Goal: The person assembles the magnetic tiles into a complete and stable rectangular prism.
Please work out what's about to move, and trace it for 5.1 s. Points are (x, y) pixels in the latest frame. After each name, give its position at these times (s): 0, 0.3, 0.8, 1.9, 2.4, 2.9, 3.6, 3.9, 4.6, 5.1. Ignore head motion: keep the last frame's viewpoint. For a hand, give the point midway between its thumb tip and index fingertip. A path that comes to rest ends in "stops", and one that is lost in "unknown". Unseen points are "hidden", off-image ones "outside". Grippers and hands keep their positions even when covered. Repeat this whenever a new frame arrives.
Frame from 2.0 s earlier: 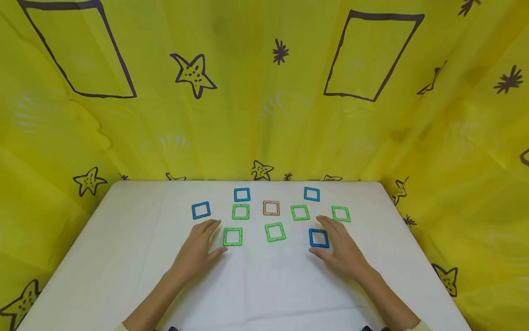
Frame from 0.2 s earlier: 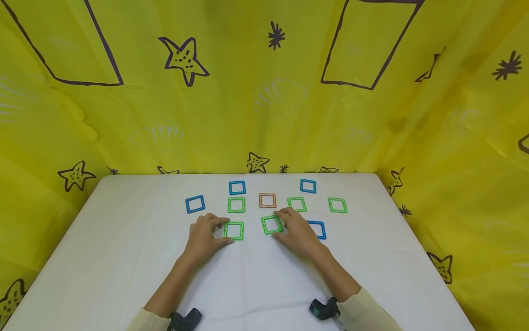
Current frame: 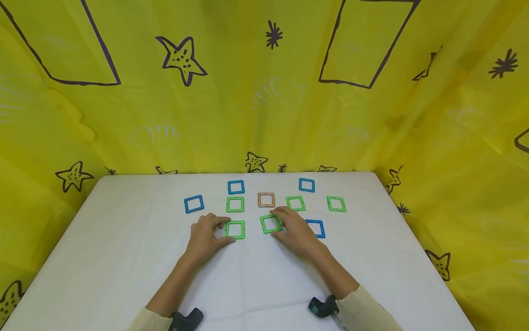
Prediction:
green square magnetic tile: (235, 230) (240, 230) (249, 227) stops
green square magnetic tile: (236, 204) (236, 204) (236, 204) (236, 204) (236, 204) (235, 204) (229, 220) (228, 220) (225, 225) (227, 217)
left hand: (236, 230) (241, 231) (250, 227) (252, 228) (252, 227) (241, 213) (235, 221) (233, 218) (232, 226) (231, 220)

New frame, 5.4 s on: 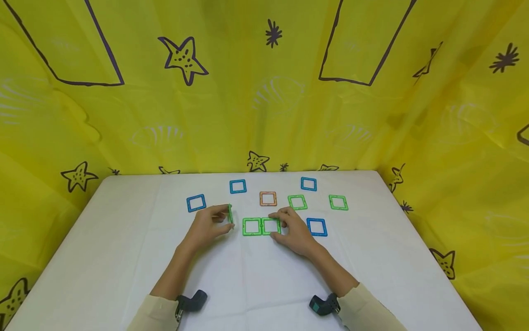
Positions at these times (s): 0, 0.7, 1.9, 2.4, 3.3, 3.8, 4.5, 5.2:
green square magnetic tile: (252, 226) (252, 226) (252, 226) (253, 225) (258, 219) stops
green square magnetic tile: (271, 226) (271, 226) (271, 226) (272, 225) (277, 218) stops
green square magnetic tile: (231, 216) (240, 219) (242, 222) (244, 221) (249, 215) stops
left hand: (235, 217) (245, 220) (247, 224) (249, 222) (254, 216) stops
right hand: (273, 226) (273, 226) (273, 226) (274, 225) (279, 216) (279, 198) stops

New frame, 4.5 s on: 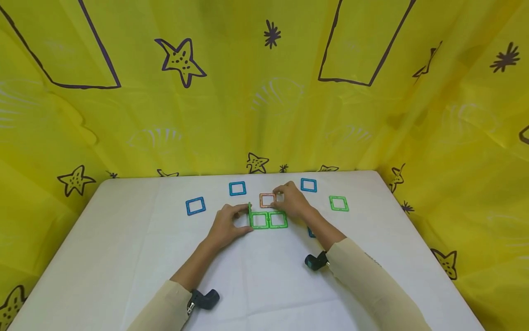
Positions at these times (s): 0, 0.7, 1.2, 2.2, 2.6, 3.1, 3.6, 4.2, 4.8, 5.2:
orange square magnetic tile: (268, 200) (270, 198) (270, 198) (272, 199) (272, 203) (268, 210) (262, 216) (259, 220) stops
right hand: (276, 199) (278, 197) (280, 195) (284, 198) (283, 202) (279, 208) (274, 215) (271, 217) stops

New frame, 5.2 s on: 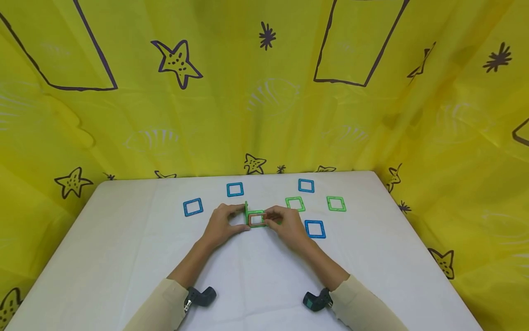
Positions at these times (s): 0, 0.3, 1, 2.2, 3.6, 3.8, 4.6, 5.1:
right hand: (267, 218) (267, 220) (270, 218) (268, 220) (316, 223) (320, 226) (328, 228) (328, 226)

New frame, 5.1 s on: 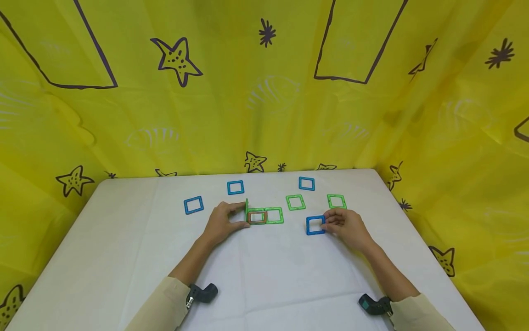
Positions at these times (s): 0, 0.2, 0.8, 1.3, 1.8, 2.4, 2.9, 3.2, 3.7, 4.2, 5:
green square magnetic tile: (256, 216) (256, 216) (257, 216) (256, 216) (257, 216) (256, 215) (257, 215) (258, 213) (264, 210) stops
green square magnetic tile: (274, 215) (274, 215) (274, 215) (274, 215) (274, 215) (274, 215) (274, 215) (274, 218) (273, 221) (268, 229) (269, 228)
green square magnetic tile: (247, 211) (247, 211) (247, 212) (247, 212) (247, 211) (247, 211) (247, 210) (250, 204) (259, 199) (265, 199) (265, 199)
orange square magnetic tile: (257, 218) (257, 218) (257, 218) (257, 218) (257, 218) (257, 217) (257, 217) (255, 214) (257, 210) stops
blue square magnetic tile: (316, 225) (313, 223) (302, 222) (289, 218) (281, 216) (276, 216) (275, 217) (274, 221) (268, 224) (263, 226) (262, 227)
left hand: (251, 215) (252, 215) (252, 215) (252, 215) (251, 215) (252, 215) (252, 213) (251, 213) (254, 209) (261, 204) (262, 203)
right hand: (328, 224) (325, 223) (314, 223) (301, 219) (292, 216) (288, 217) (287, 219) (282, 226) (274, 235) (271, 230) (269, 224)

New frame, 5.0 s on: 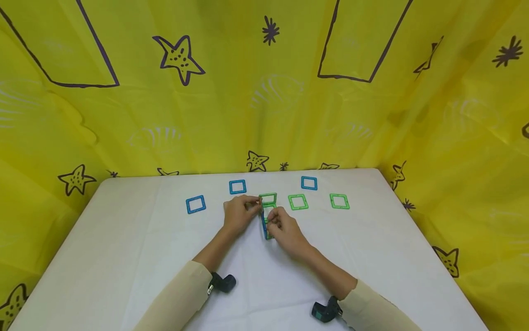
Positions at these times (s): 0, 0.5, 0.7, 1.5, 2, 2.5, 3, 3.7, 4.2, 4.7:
green square magnetic tile: (298, 201) (298, 201) (298, 201) (298, 201) (298, 202) (299, 203) (299, 203) (298, 205) (295, 204) (286, 207)
right hand: (271, 224) (269, 229) (269, 229) (292, 204) (304, 197) (305, 199) (309, 201) (310, 203) (301, 210) (291, 215)

